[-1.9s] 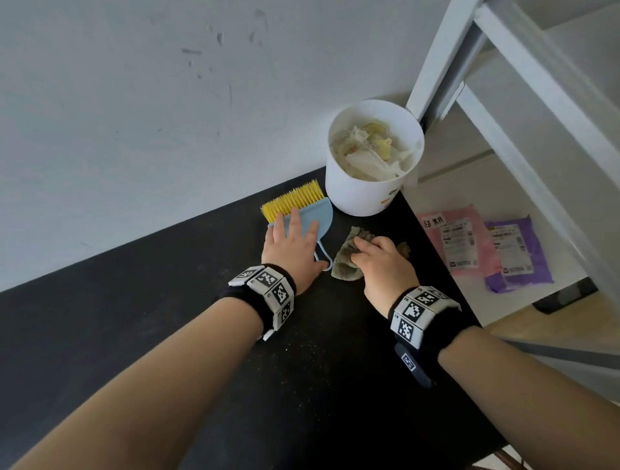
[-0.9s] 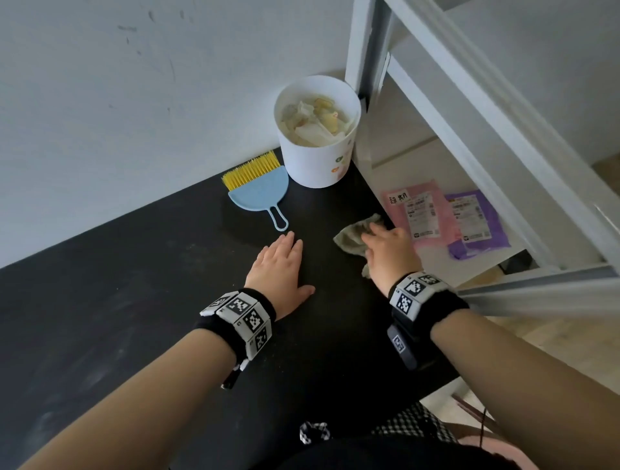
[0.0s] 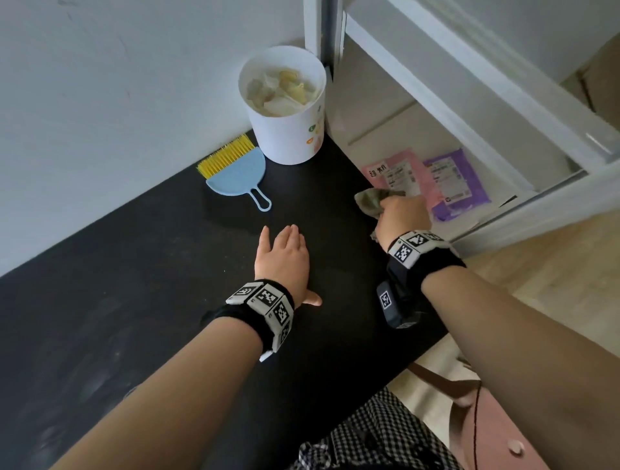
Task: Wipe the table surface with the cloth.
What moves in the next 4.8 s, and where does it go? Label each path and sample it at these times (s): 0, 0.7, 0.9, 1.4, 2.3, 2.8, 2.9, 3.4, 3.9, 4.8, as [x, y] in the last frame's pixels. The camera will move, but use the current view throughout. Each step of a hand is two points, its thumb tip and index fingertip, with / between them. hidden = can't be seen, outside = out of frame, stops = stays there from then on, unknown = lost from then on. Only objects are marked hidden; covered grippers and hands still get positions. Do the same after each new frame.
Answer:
gray-green cloth: [378, 204] [386, 231] [349, 284] [396, 280] [369, 351] [392, 317] [356, 346] [385, 302] [337, 296] [300, 252]
left hand: [324, 296]/[301, 228] [325, 318]/[309, 240] [338, 340]/[323, 257] [335, 344]/[324, 259] [335, 346]/[324, 262] [328, 394]/[300, 306] [329, 394]/[301, 306] [310, 408]/[266, 323] [296, 416]/[247, 331] [217, 346]/[196, 265]
right hand: [380, 221]/[385, 204] [389, 250]/[388, 234] [355, 302]/[345, 284] [402, 299]/[400, 277] [379, 370]/[365, 347] [397, 339]/[393, 316] [367, 364]/[354, 345] [390, 326]/[391, 302] [346, 319]/[340, 297] [295, 278]/[304, 257]

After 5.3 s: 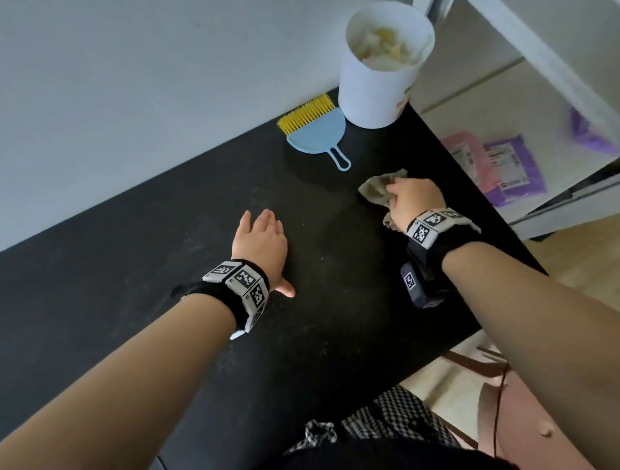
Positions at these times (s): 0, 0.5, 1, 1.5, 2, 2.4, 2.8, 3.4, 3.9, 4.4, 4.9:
gray-green cloth: [384, 190] [317, 234] [284, 235] [253, 210] [228, 192] [247, 140] [242, 141] [236, 144] [221, 149] [235, 171] [210, 238]
left hand: [297, 293]/[277, 214] [298, 292]/[276, 215] [259, 275]/[214, 210] [222, 245]/[195, 178] [221, 244]/[196, 177] [221, 244]/[196, 177] [221, 243]/[196, 176] [221, 243]/[195, 177] [187, 250]/[144, 191] [187, 251]/[143, 191] [185, 261]/[149, 195]
right hand: [388, 206]/[387, 191] [329, 245]/[315, 228] [300, 246]/[290, 232] [263, 226]/[259, 205] [234, 208]/[237, 187] [243, 159]/[252, 152] [242, 162]/[253, 147] [239, 156]/[245, 150] [222, 166]/[227, 151] [239, 192]/[238, 174] [223, 241]/[206, 231]

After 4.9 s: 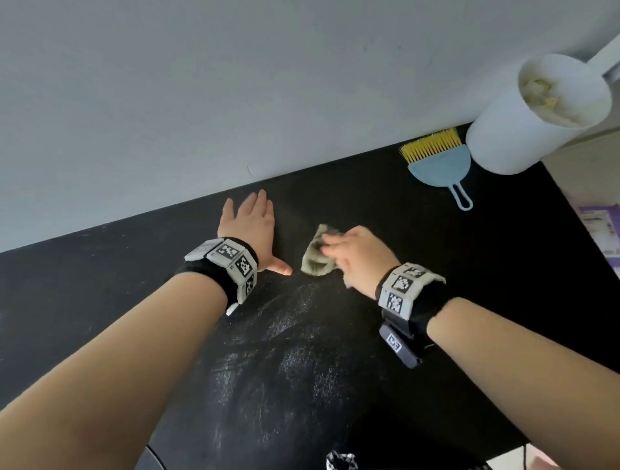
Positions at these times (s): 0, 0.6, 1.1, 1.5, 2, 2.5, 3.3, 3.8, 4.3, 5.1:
gray-green cloth: [323, 252] [347, 286] [352, 298] [428, 270] [433, 304] [441, 293] [459, 331] [425, 416] [448, 385] [481, 438]
left hand: [295, 271]/[270, 196] [329, 313]/[311, 233] [329, 316]/[310, 234] [354, 367]/[347, 278] [373, 385]/[359, 287] [369, 385]/[359, 285] [374, 388]/[360, 291] [401, 438]/[386, 332] [399, 439]/[385, 333] outside/[455, 374]
right hand: [337, 259]/[319, 244] [362, 293]/[341, 277] [366, 307]/[348, 287] [441, 282]/[430, 266] [451, 318]/[432, 296] [463, 306]/[444, 282] [479, 346]/[461, 327] [439, 431]/[417, 410] [462, 405]/[449, 386] outside/[486, 458]

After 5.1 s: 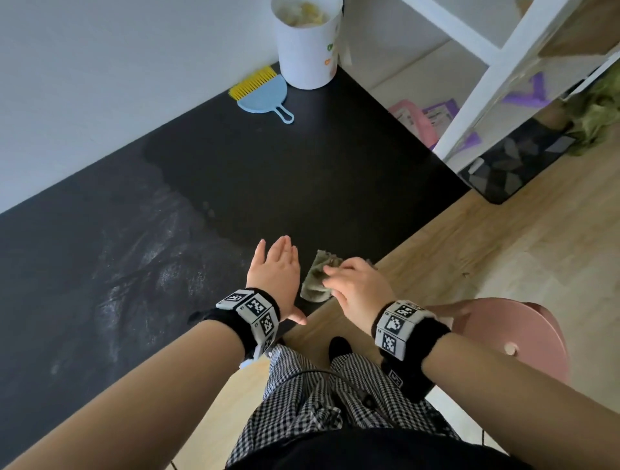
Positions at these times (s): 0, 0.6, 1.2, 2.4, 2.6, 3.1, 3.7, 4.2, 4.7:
gray-green cloth: [323, 277] [352, 250] [283, 280] [270, 290] [216, 326] [258, 267] [234, 256] [180, 292] [163, 285]
left hand: [311, 318]/[294, 239] [311, 319]/[294, 239] [236, 341]/[211, 267] [191, 381]/[189, 288] [186, 382]/[189, 288] [168, 370]/[163, 280] [160, 342]/[150, 258] stops
right hand: [338, 300]/[330, 290] [359, 259]/[354, 251] [288, 290]/[289, 280] [272, 297]/[278, 286] [220, 340]/[224, 329] [261, 276]/[267, 263] [238, 257]/[244, 250] [185, 290]/[188, 288] [171, 299]/[168, 283]

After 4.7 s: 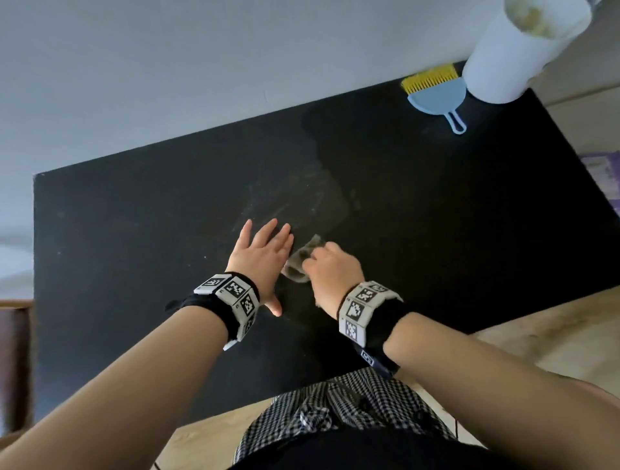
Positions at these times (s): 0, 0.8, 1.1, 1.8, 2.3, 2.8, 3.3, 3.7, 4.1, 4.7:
gray-green cloth: [303, 263] [296, 244] [345, 179] [321, 152] [301, 157] [258, 169] [251, 145] [294, 106] [283, 117] [225, 130]
left hand: [284, 312]/[289, 229] [269, 265]/[264, 195] [264, 244]/[262, 175] [252, 228]/[261, 155] [243, 216]/[243, 144] [235, 210]/[234, 142] [235, 210]/[234, 143] [236, 211]/[234, 142] [228, 207]/[205, 144] [215, 207]/[192, 143]
right hand: [310, 279]/[306, 261] [305, 251]/[302, 247] [349, 185]/[351, 180] [322, 155]/[325, 153] [308, 154]/[307, 153] [264, 164]/[261, 164] [256, 157]/[257, 148] [294, 113]/[296, 108] [284, 135]/[291, 111] [229, 139]/[229, 127]

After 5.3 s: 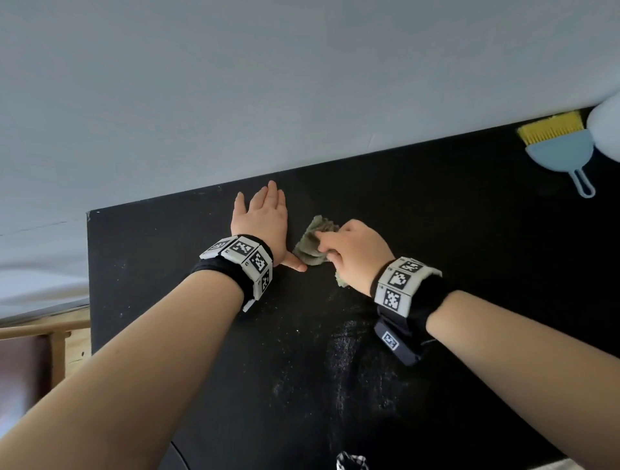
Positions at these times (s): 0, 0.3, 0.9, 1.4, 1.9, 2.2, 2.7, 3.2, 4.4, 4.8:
gray-green cloth: [318, 243] [363, 191] [347, 220] [334, 324] [338, 344] [372, 307] [359, 383] [364, 394] [454, 398] outside
left hand: [306, 268]/[279, 186] [309, 299]/[291, 211] [310, 309]/[292, 222] [310, 334]/[293, 240] [321, 379]/[316, 280] [321, 382]/[316, 280] [324, 384]/[317, 285] [338, 451]/[327, 340] [341, 461]/[329, 349] outside/[332, 392]
right hand: [327, 250]/[317, 242] [373, 198]/[369, 191] [357, 226]/[349, 219] [345, 329]/[332, 318] [349, 359]/[340, 342] [385, 316]/[376, 304] [370, 399]/[358, 386] [378, 409]/[369, 393] [466, 417]/[459, 397] outside

